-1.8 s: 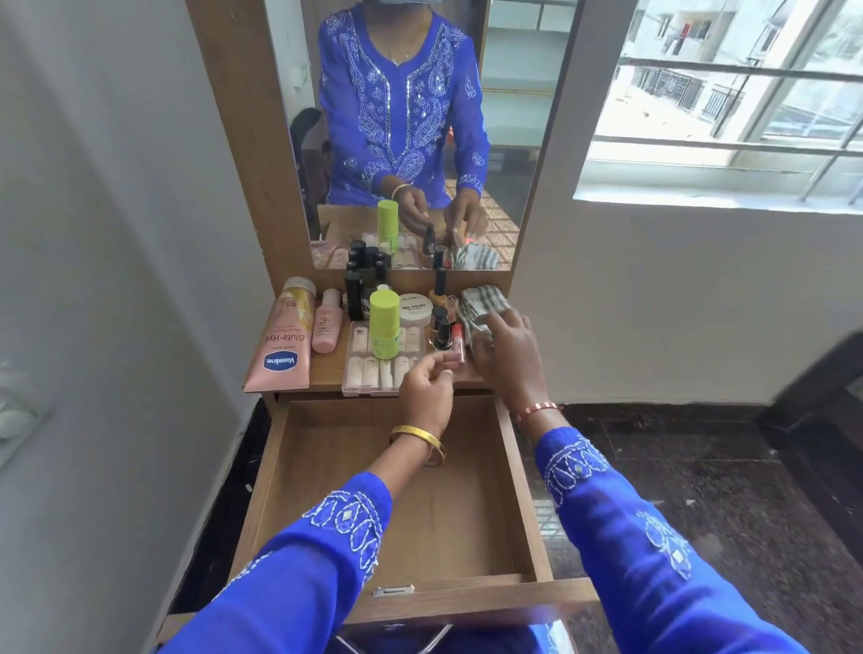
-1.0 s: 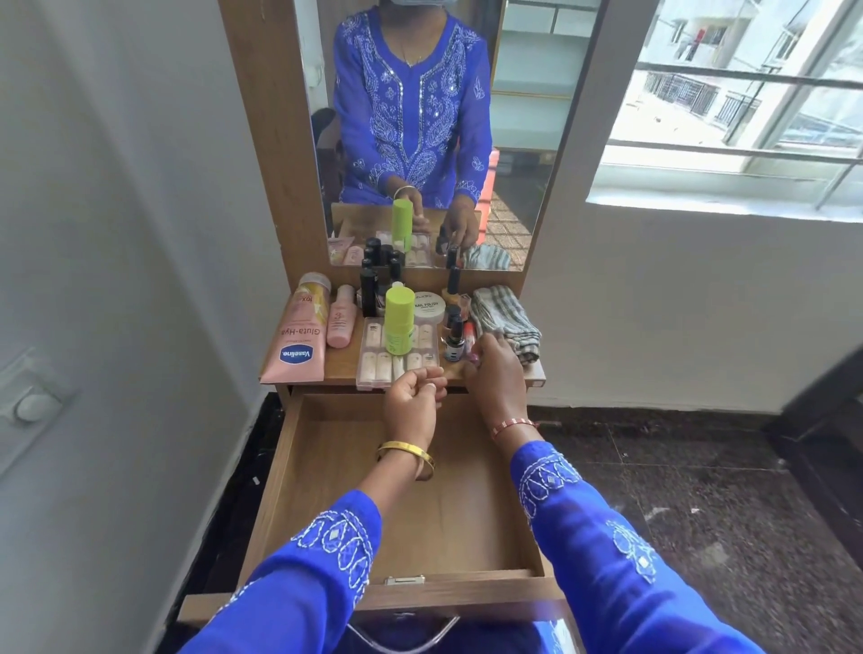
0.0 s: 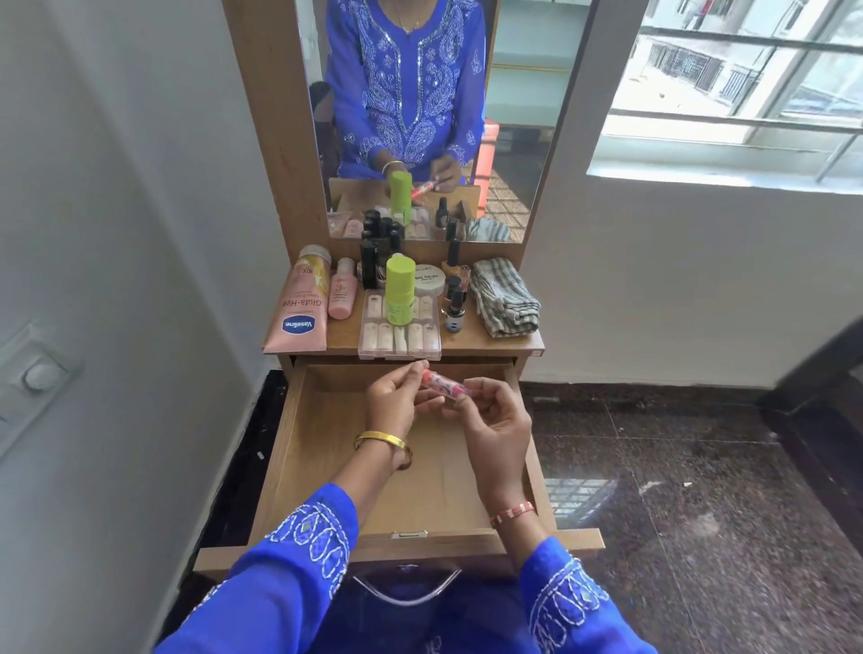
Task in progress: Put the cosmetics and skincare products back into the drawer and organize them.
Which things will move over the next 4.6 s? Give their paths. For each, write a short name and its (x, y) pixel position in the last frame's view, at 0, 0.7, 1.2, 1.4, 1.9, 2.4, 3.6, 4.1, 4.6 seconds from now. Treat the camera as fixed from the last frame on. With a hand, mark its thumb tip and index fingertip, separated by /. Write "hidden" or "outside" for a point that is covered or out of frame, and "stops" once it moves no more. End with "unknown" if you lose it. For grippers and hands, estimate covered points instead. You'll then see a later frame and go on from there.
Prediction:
red lip balm tube: (444, 386) (440, 380) hidden hidden hidden (488, 391) stops
black-capped nail polish with pale blue label: (454, 313) (454, 313) (454, 313) (454, 313) (454, 313) (454, 313) (435, 322) (410, 328) (385, 361)
left hand: (420, 367)/(430, 365) (412, 387)/(416, 376) (409, 428)/(424, 423) (408, 428)/(423, 424) (410, 428)/(425, 424) (409, 427)/(426, 423) (445, 316)/(433, 292) (411, 329)/(400, 317) (383, 356)/(376, 350)
right hand: (458, 394)/(464, 385) (467, 375)/(464, 369) (496, 388)/(494, 391) (494, 386)/(493, 388) (493, 383)/(494, 386) (495, 381)/(496, 385) (439, 293)/(445, 289) (454, 300)/(445, 266) (472, 309)/(470, 293)

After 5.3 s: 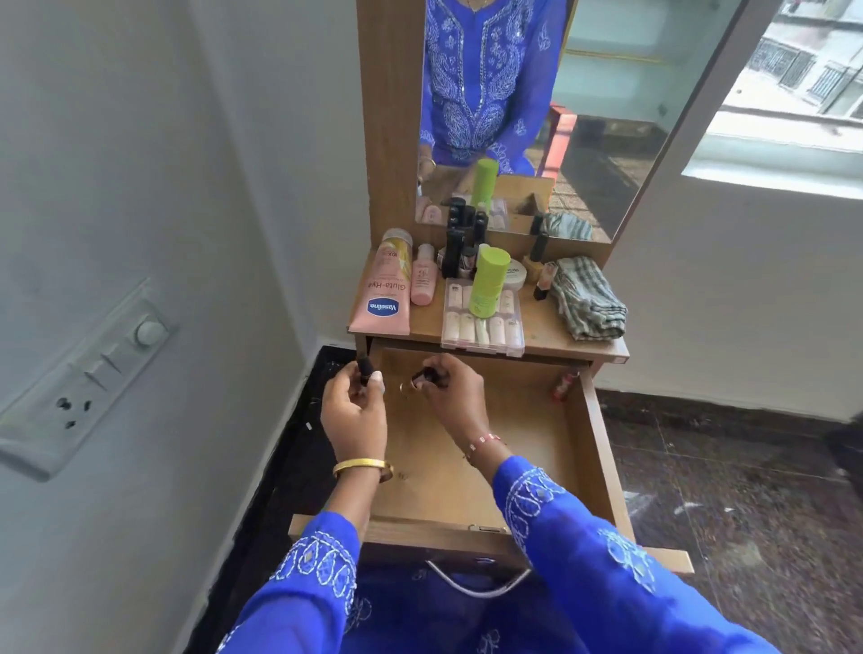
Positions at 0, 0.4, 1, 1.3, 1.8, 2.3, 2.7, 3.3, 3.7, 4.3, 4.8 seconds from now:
black-capped nail polish with pale blue label: (365, 376) (364, 376) (370, 377) (423, 396) (442, 416) (428, 424) (446, 427) (565, 454) (569, 460) (571, 463) (576, 464)
round brown nail polish with black cap: (423, 379) (401, 372) (392, 369) stops
left hand: (373, 374)/(361, 362) (364, 376)/(350, 366) (371, 377)/(361, 366) (424, 390)/(416, 367) (434, 396)/(450, 401) (422, 401)/(444, 417) (431, 396)/(447, 398) (499, 440)/(507, 439) (494, 442)/(502, 444) (494, 441)/(503, 444) (468, 352)/(483, 351)
right hand: (423, 382)/(423, 365) (402, 378)/(396, 361) (406, 373)/(396, 360) (432, 358)/(424, 359) (463, 391)/(465, 391) (440, 396)/(460, 431) (456, 396)/(473, 435) (581, 443)/(579, 440) (589, 445)/(583, 443) (593, 442)/(581, 436) (510, 294)/(519, 258)

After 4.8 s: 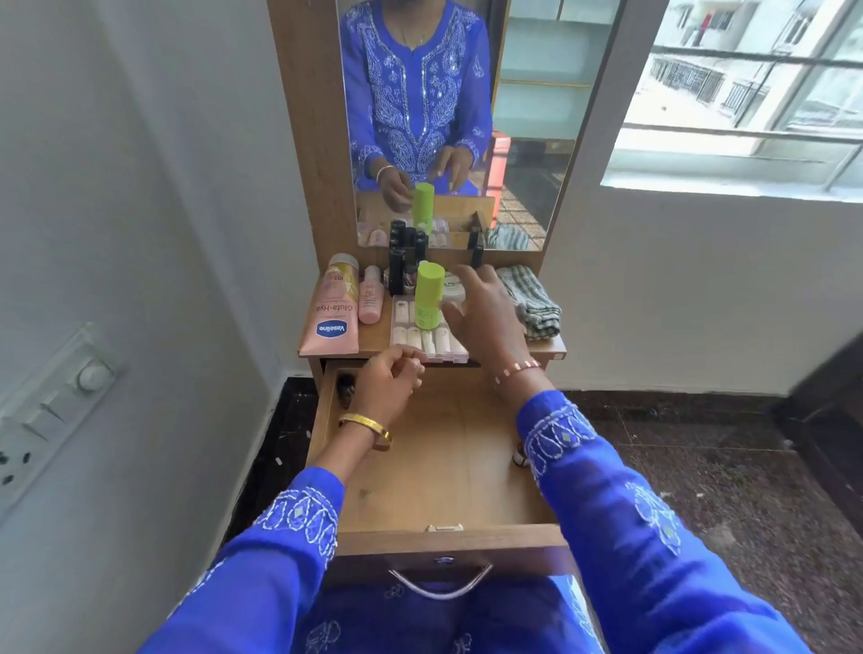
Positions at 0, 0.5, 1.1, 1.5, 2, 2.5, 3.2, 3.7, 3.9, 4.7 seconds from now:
lime green stick container: (429, 294) (437, 299) (445, 378) (501, 428) (499, 445) stops
clear box of press-on nails: (427, 333) (427, 333) (427, 333) (427, 333) (427, 333) (427, 333) (428, 330) (442, 355) (434, 387) (427, 420)
left hand: (414, 361)/(426, 358) (395, 340)/(399, 333) (400, 362)/(428, 395) (420, 419)/(433, 421) (428, 427)/(443, 429) (420, 416)/(434, 415) (393, 357)/(388, 348) (388, 373)/(396, 369) (392, 397)/(394, 389) (387, 429)/(396, 429)
right hand: (446, 302)/(452, 269) (439, 299)/(443, 269) (453, 369)/(462, 347) (494, 428)/(504, 401) (497, 447)/(504, 414) (480, 407)/(495, 386) (455, 342)/(465, 341) (477, 376)/(480, 369) (472, 409)/(474, 399) (453, 440)/(461, 428)

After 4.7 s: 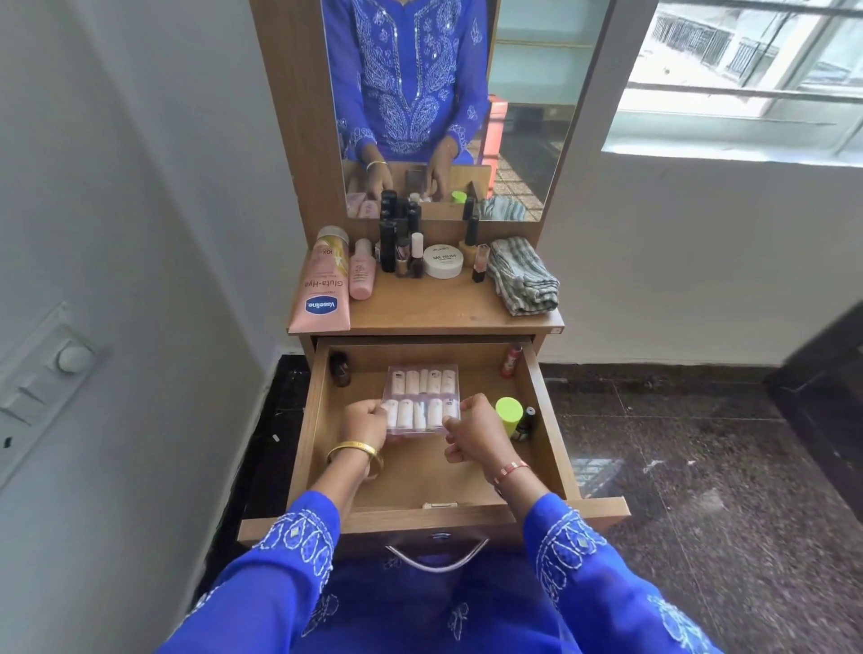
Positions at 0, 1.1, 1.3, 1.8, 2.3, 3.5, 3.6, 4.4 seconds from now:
clear box of press-on nails: (422, 399) (442, 401) (442, 402) (445, 402) (442, 400) (427, 407) stops
pink Vaseline lotion tube: (322, 283) (322, 283) (322, 283) (322, 283) (322, 283) (325, 304) (328, 317) (384, 409)
left hand: (382, 409)/(391, 408) (405, 422)/(411, 410) (410, 423)/(413, 407) (413, 424)/(413, 407) (407, 406)/(412, 390) (299, 317)/(311, 321) (294, 311)/(311, 332) (360, 372)/(361, 374)
right hand: (449, 419)/(457, 407) (462, 435)/(456, 424) (459, 436)/(449, 427) (460, 436)/(453, 428) (445, 423)/(438, 413) (361, 323)/(348, 331) (367, 335)/(354, 346) (392, 410)/(410, 410)

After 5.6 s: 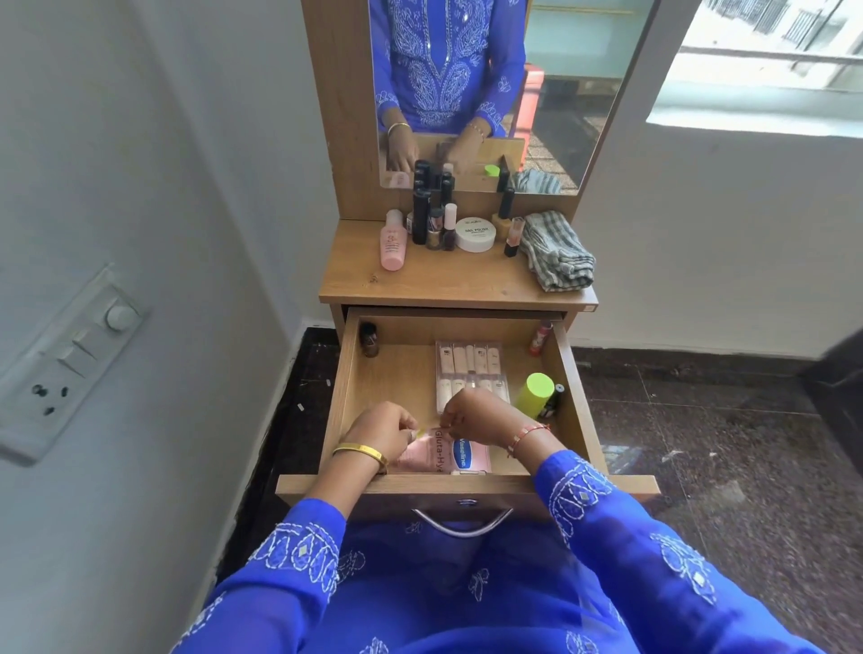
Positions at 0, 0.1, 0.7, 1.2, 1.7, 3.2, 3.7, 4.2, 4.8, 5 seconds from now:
lime green stick container: (534, 394) (534, 394) (534, 394) (534, 394) (534, 394) (534, 394) (534, 394) (532, 405) (533, 420) (542, 424)
small pink bottle: (392, 241) (392, 241) (392, 241) (391, 242) (394, 296) (517, 460) (523, 464) stops
left hand: (413, 426)/(417, 420) (413, 425)/(417, 419) (378, 277)/(386, 273) (358, 275)/(374, 268) (377, 285)/(386, 297) (452, 401)/(459, 413) (454, 403)/(457, 406) stops
right hand: (452, 427)/(443, 423) (452, 426)/(442, 421) (403, 276)/(391, 251) (389, 282)/(393, 270) (405, 346)/(410, 330) (519, 459)/(508, 433) (505, 457)/(498, 443) (522, 388)/(522, 378) (537, 422)/(526, 398) (555, 422)/(536, 404)

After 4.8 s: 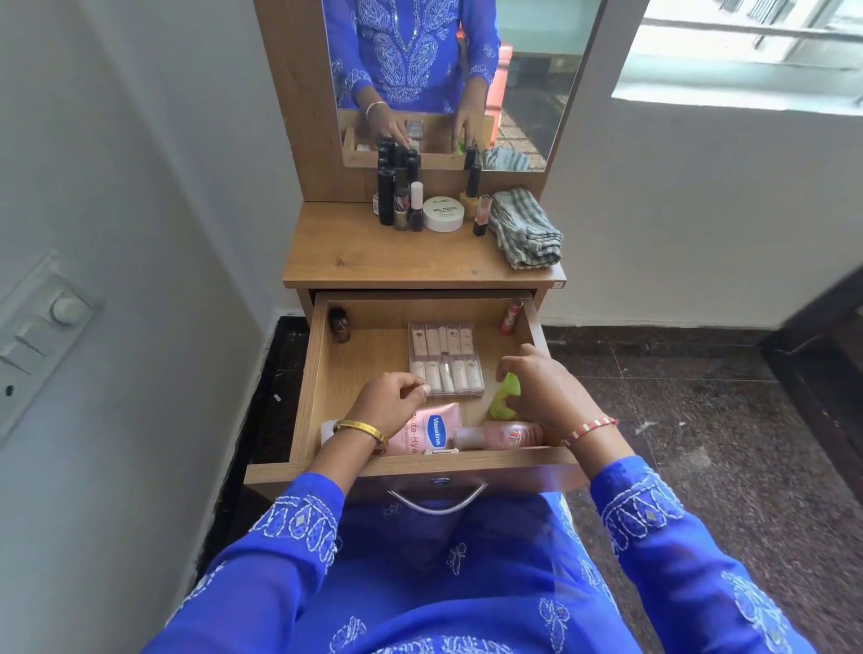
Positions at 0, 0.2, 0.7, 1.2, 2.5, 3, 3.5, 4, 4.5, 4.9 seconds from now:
lime green stick container: (504, 396) (513, 399) (523, 391) stops
small pink bottle: (499, 436) (499, 436) (480, 440) (480, 441) (501, 434) stops
dark nail polish with white cap: (417, 206) (417, 206) (417, 206) (417, 206) (421, 208) (379, 201) (342, 210) (343, 245) (353, 282) (364, 308)
tall black cosmetic tube: (386, 198) (386, 198) (386, 198) (386, 198) (386, 198) (386, 198) (387, 198) (378, 202) (412, 279) (431, 312)
left hand: (427, 383)/(428, 383) (426, 383)/(428, 383) (426, 384)/(429, 384) (428, 383)/(432, 387) (381, 229)/(395, 228) (390, 203)/(389, 198) (353, 212)/(356, 213) (353, 244)/(362, 245) (375, 275)/(377, 278) (405, 322)/(388, 306)
right hand: (509, 398)/(498, 376) (527, 398)/(508, 381) (466, 414)/(456, 409) (459, 416)/(453, 415) (435, 193)/(425, 188) (381, 163)/(392, 181) (392, 179)/(384, 163) (391, 184)/(392, 166) (436, 266)/(433, 243) (458, 306)/(454, 284)

